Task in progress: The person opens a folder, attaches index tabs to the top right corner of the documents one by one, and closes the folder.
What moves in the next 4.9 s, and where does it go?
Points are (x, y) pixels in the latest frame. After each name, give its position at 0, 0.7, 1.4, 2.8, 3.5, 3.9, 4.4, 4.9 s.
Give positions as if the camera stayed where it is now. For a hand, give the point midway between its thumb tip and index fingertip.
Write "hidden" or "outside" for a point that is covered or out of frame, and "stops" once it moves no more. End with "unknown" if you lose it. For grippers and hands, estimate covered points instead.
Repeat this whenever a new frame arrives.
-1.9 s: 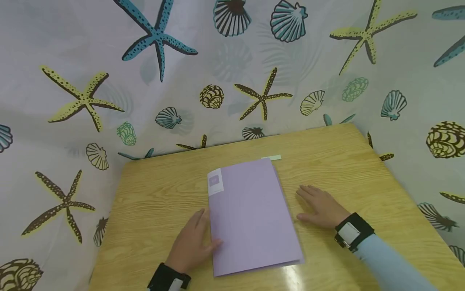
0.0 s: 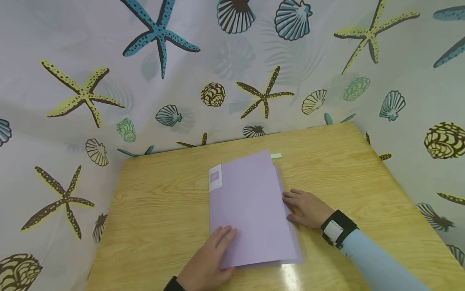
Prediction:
purple folder with clipped documents: (251, 213) (248, 215) (226, 212) (246, 215) (239, 213) stops
left hand: (236, 244) (209, 237) (206, 252) (181, 232) (236, 207) (241, 206) stops
right hand: (284, 204) (284, 203) (287, 204) (303, 203) (289, 198) (267, 202) (264, 206) (264, 207)

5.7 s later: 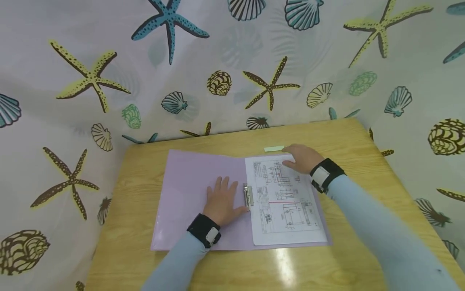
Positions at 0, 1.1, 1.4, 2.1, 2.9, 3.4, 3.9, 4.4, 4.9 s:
pale green pad of index tabs: (274, 149) (274, 149) (273, 149) (259, 160) (250, 194) (250, 196) (250, 198) (252, 200) (253, 201)
left hand: (243, 193) (262, 201) (261, 201) (248, 183) (253, 191) stops
right hand: (281, 157) (278, 147) (277, 148) (264, 163) (257, 196) (257, 193) (260, 191) stops

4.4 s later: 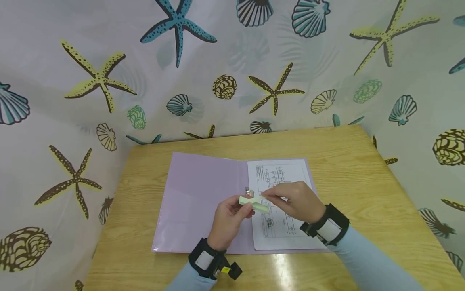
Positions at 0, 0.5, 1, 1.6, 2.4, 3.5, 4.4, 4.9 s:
pale green pad of index tabs: (254, 205) (256, 205) (258, 205) (250, 203) (256, 215) (256, 216) (264, 206) (314, 184)
single pale green index tab: (254, 199) (255, 200) (257, 198) (262, 189) (259, 191) (250, 189) (242, 187) (247, 202)
right hand: (265, 194) (266, 197) (268, 196) (273, 187) (268, 190) (260, 202) (267, 204) (315, 185)

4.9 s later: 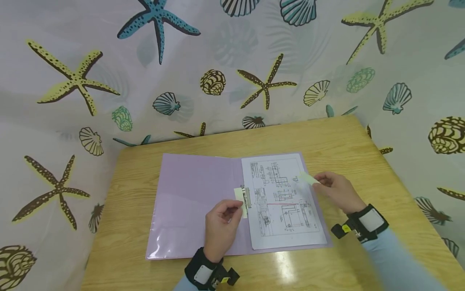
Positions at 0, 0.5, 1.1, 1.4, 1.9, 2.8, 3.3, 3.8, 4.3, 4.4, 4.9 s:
pale green pad of index tabs: (310, 179) (320, 181) (320, 185) (321, 187) (324, 190) stops
single pale green index tab: (241, 203) (241, 203) (242, 203) (243, 201) (255, 195) (267, 206) (269, 201) (295, 159) stops
left hand: (243, 204) (244, 204) (245, 204) (246, 202) (260, 198) (261, 202) (263, 201) (274, 180) (282, 163) (283, 163) (285, 165)
right hand: (310, 180) (320, 182) (319, 187) (309, 182) (263, 195) (275, 200) (272, 196) (295, 155) stops

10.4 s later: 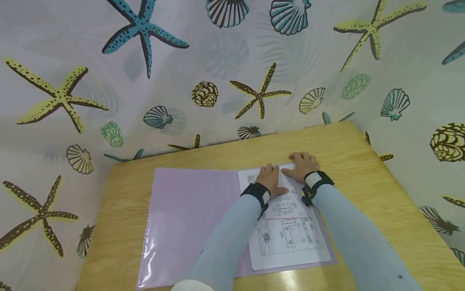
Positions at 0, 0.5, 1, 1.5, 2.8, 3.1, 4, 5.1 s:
left hand: (281, 176) (282, 176) (282, 176) (281, 176) (282, 177) (282, 177) (280, 174) (207, 235)
right hand: (285, 163) (286, 163) (289, 164) (287, 163) (286, 163) (289, 163) (294, 148) (292, 210)

